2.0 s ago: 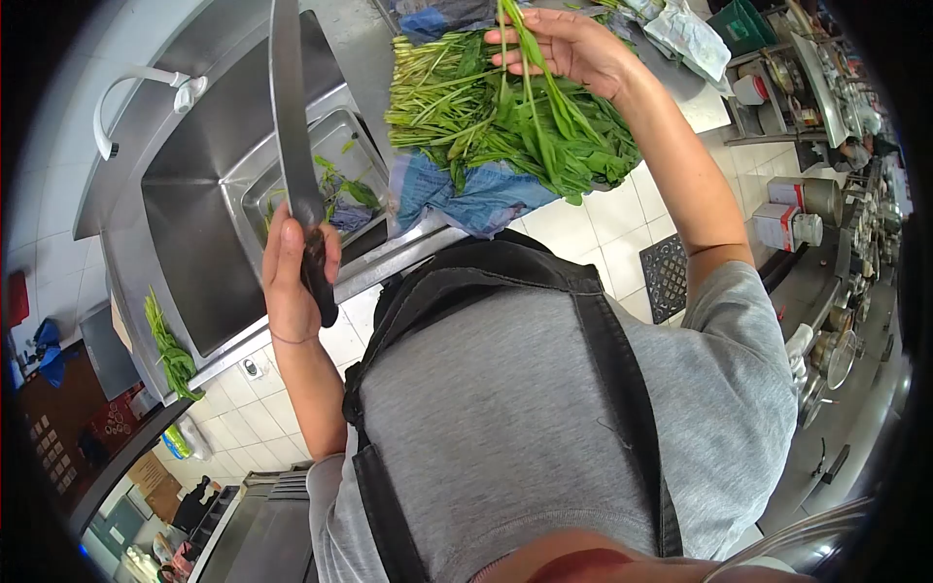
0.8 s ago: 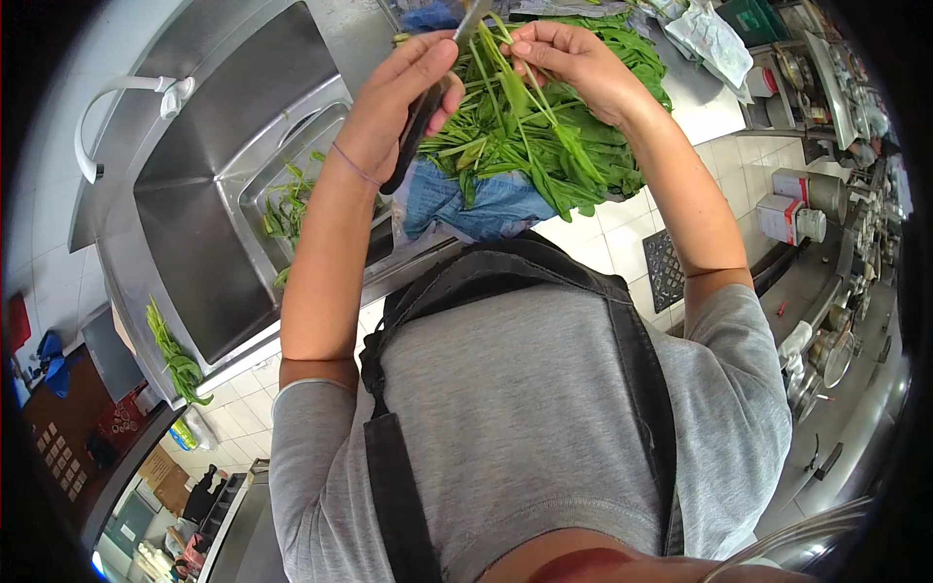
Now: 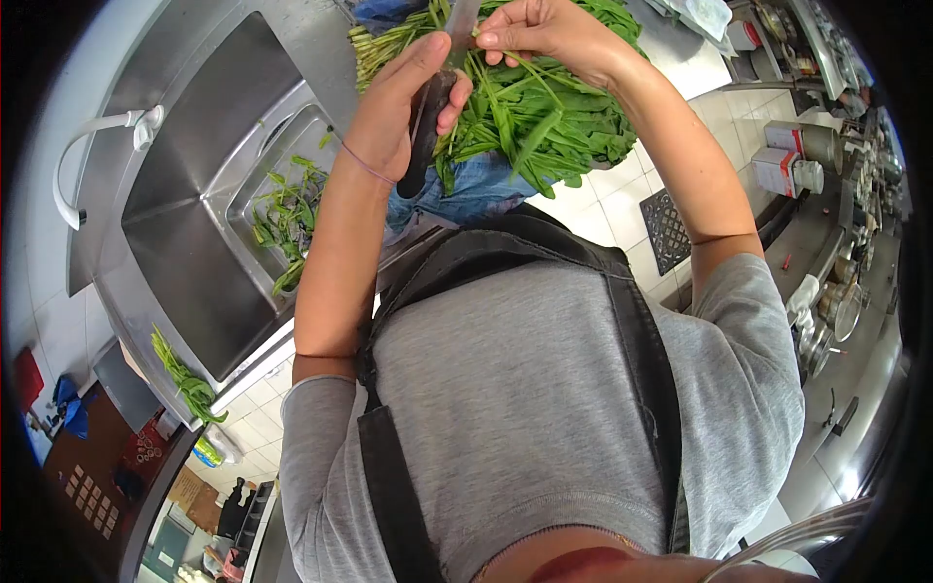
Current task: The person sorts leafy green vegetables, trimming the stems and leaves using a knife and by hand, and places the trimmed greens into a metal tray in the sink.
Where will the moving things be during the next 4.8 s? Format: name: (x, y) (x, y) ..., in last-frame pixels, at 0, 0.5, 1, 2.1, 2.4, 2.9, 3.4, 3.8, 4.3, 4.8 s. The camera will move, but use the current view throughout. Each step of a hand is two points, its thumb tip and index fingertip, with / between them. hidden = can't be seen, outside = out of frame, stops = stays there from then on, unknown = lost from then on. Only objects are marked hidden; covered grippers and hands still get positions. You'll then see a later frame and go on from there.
long kitchen knife with black handle: (459, 32) (472, 27) (442, 38) (477, 61) (490, 57) (447, 40) (409, 42) (397, 48) (378, 52) (188, 197)
green stalk with broad oval leaf: hidden (531, 120) (524, 134) (553, 130) (558, 130) (567, 131) hidden hidden hidden hidden
small bunch of thin leafy stalks: hidden hidden hidden hidden hidden hidden hidden hidden (509, 91) (314, 199)
left hand: (441, 36)/(467, 54) (458, 42)/(468, 39) (425, 39)/(453, 57) (455, 53)/(475, 93) (467, 62)/(484, 91) (454, 42)/(460, 34) (398, 37)/(423, 46) (384, 45)/(415, 49) (365, 58)/(404, 60) (172, 235)/(206, 170)
right hand: (484, 37)/(478, 45) (479, 38)/(477, 52) (470, 70)/(471, 57) (498, 63)/(501, 75) (511, 65)/(516, 83) (516, 53)/(506, 62) (456, 73)/(473, 58) (458, 33)/(484, 24) (457, 31)/(465, 38) (224, 183)/(223, 165)

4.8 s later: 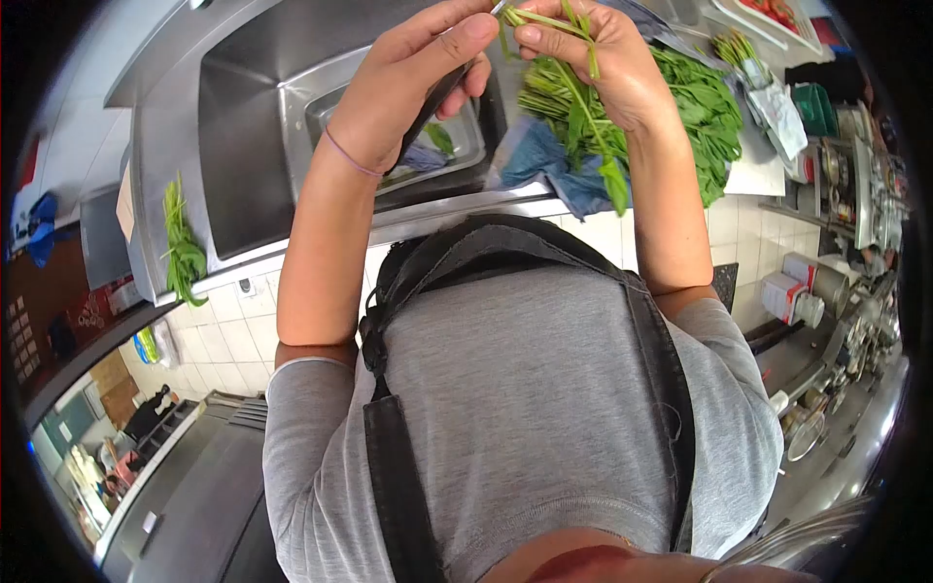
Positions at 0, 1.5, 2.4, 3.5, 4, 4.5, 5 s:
long kitchen knife with black handle: (496, 10) (270, 89) (267, 98) (264, 105) (286, 98) (274, 99) (185, 239)
small bunch of thin leafy stalks: (583, 95) (371, 105) (342, 119) (346, 109) (365, 108) (343, 114) (233, 127)
left hand: (485, 15)/(501, 10) (260, 107)/(280, 99) (300, 93)/(266, 58) (291, 95)/(254, 57) (300, 102)/(262, 58) (286, 106)/(245, 78) (206, 255)/(184, 246)
right hand: (520, 29)/(514, 19) (332, 56)/(330, 63) (311, 81)/(314, 81) (308, 91)/(322, 93) (314, 98)/(328, 101) (326, 42)/(317, 57) (226, 51)/(218, 63)

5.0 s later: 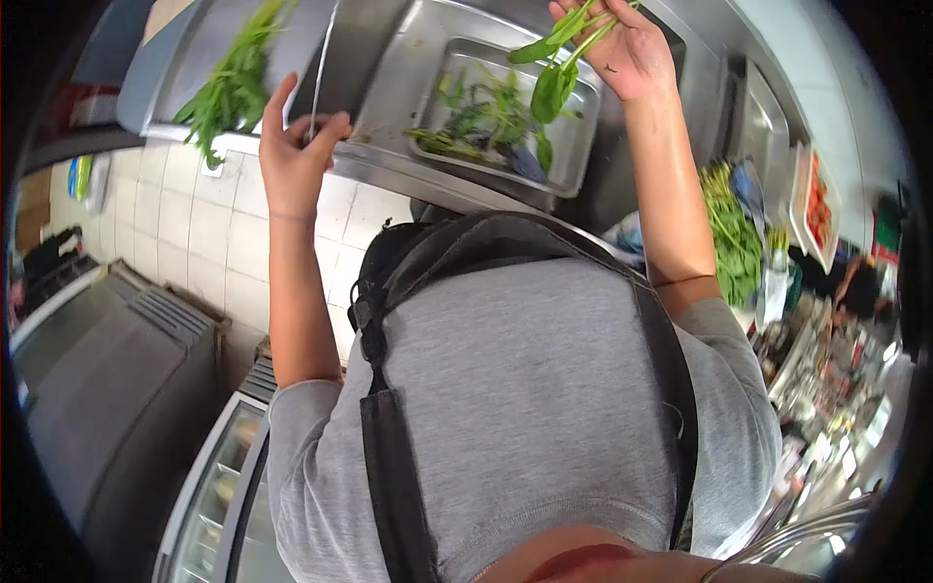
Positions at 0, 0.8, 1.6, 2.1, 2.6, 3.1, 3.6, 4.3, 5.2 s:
long kitchen knife with black handle: (321, 73) (164, 265) (164, 215) (414, 5) (616, 91) (739, 238) (727, 223) (730, 231) (762, 255)
small bunch of thin leafy stalks: (564, 47) (238, 72) (238, 72) hidden hidden hidden hidden hidden hidden
single green stalk with long leaf: hidden hidden hidden hidden hidden hidden hidden (719, 268) (764, 288)
left hand: (344, 116)/(300, 80) (203, 279)/(180, 283) (205, 242)/(175, 237) (415, 87)/(383, 32) (584, 168)/(566, 104) (730, 264)/(716, 248) (722, 235)/(707, 237) (724, 241)/(710, 250) (764, 257)/(753, 261)
right hand: outside (293, 6)/outside (300, 122)/(289, 112) (644, 212)/(642, 211) (734, 278)/(737, 272) (739, 261)/(743, 258) (762, 277)/(757, 265) (716, 284)/(723, 276) (769, 273)/(761, 266)

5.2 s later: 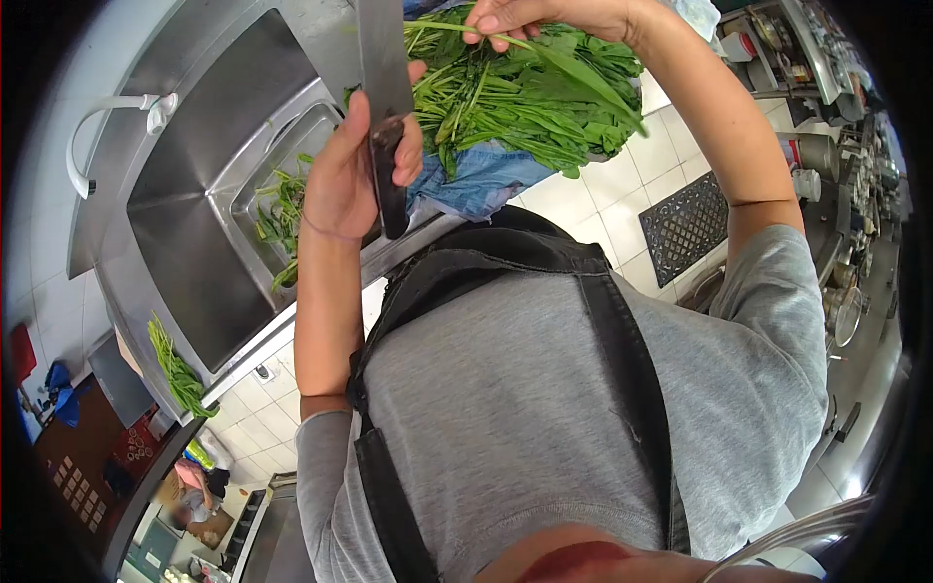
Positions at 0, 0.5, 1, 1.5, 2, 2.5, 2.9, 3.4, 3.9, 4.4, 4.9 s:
long kitchen knife with black handle: (383, 70) (284, 122) (237, 186) (202, 215) (140, 311) (108, 332) (152, 327) (181, 324) (173, 326) (176, 323) (174, 317)
single green stalk with long leaf: (525, 44) (390, 99) (314, 205) (291, 243) (226, 324) hidden hidden hidden hidden hidden hidden
leafy green sprig: hidden hidden hidden hidden hidden hidden hidden (474, 89) (521, 28) (461, 6) hidden
left hand: (352, 90)/(425, 71) (260, 144)/(315, 107) (238, 212)/(260, 218) (246, 242)/(243, 219) (174, 318)/(150, 304) (144, 360)/(116, 344) (186, 354)/(158, 351) (217, 348)/(184, 348) stops
right hand: (486, 29)/(475, 39) (387, 100)/(383, 109) (303, 208)/(308, 209) (269, 242)/(269, 239) (290, 222)/(270, 204) (482, 67)/(471, 46) (487, 86)/(443, 56) (483, 70)/(462, 55) outside outside (524, 60)/(521, 38)

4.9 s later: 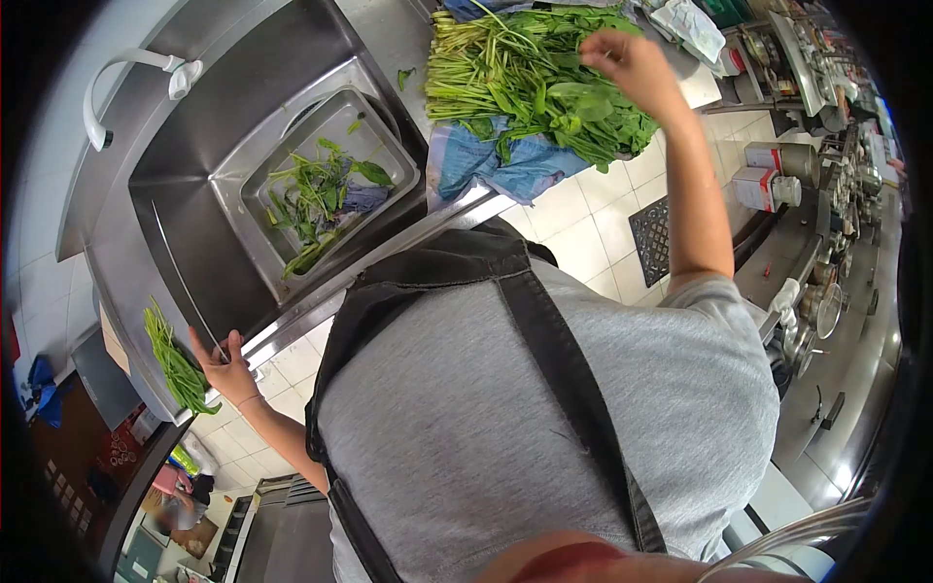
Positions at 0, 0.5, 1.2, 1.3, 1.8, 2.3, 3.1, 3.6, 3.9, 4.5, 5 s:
long kitchen knife with black handle: (188, 296) (190, 275) (196, 257) (200, 252) (190, 269) (186, 284) (183, 287) (182, 283) (184, 286) (165, 254) (140, 293)
handful of leafy greens: hidden hidden hidden hidden (554, 87) (601, 79) (540, 39) (557, 51) (499, 55) (314, 155) (323, 180)
left hand: (233, 330)/(191, 326) (230, 315)/(184, 305) (234, 305)/(187, 290) (235, 301)/(187, 286) (227, 316)/(184, 304) (227, 326)/(185, 316) (224, 328)/(182, 319) (223, 326)/(182, 318) (223, 328)/(182, 318) (196, 250)/(154, 224) (196, 308)/(182, 304)
right hand: (588, 67)/(585, 49) (606, 98)/(601, 83) (532, 132)/(552, 93) (510, 113)/(544, 59) (531, 82)/(540, 64) (648, 29)/(617, 2) outside (614, 20)/outside outside (223, 169)/(215, 147) (403, 77)/(388, 54)

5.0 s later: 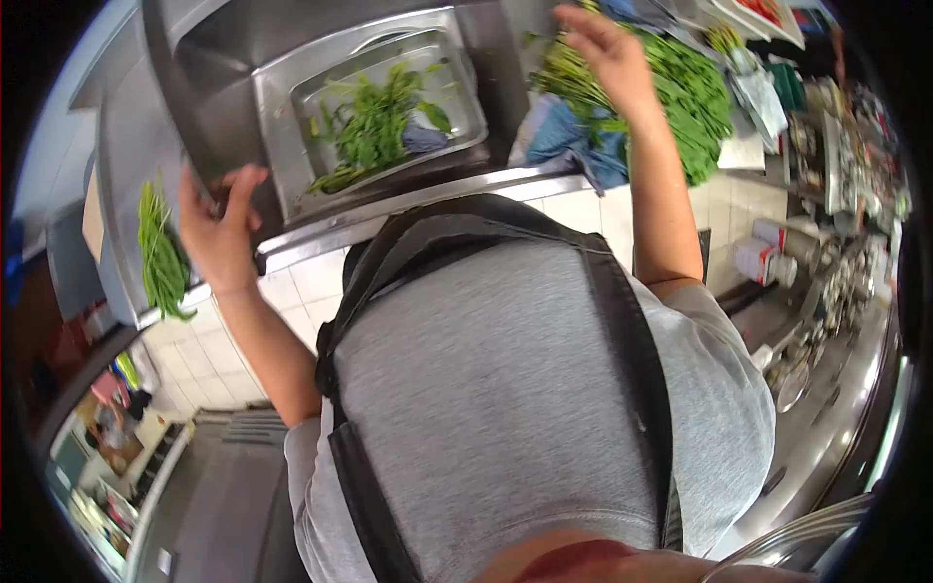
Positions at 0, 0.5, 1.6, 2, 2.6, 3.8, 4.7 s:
long kitchen knife with black handle: (181, 124) (252, 57) (615, 104) (440, 31) (376, 71) (307, 109) (281, 118)
short green stalk with leaf: hidden (610, 128) (589, 146) (457, 103) (429, 124) hidden hidden
small dark green leafy sprig: hidden hidden hidden hidden (617, 65) (685, 50) hidden
left hand: (247, 165)/(228, 158) (306, 140)/(267, 107) (599, 98)/(606, 133) (413, 53)/(436, 88) (352, 112)/(363, 147) (293, 163)/(315, 178) (277, 171)/(296, 187)
right hand: (566, 36)/(558, 12) (628, 141)/(639, 133) (619, 167)/(611, 152) (634, 105)/(639, 94) (616, 59)/(614, 47) (779, 38)/(770, 21) (661, 74)/(660, 63)

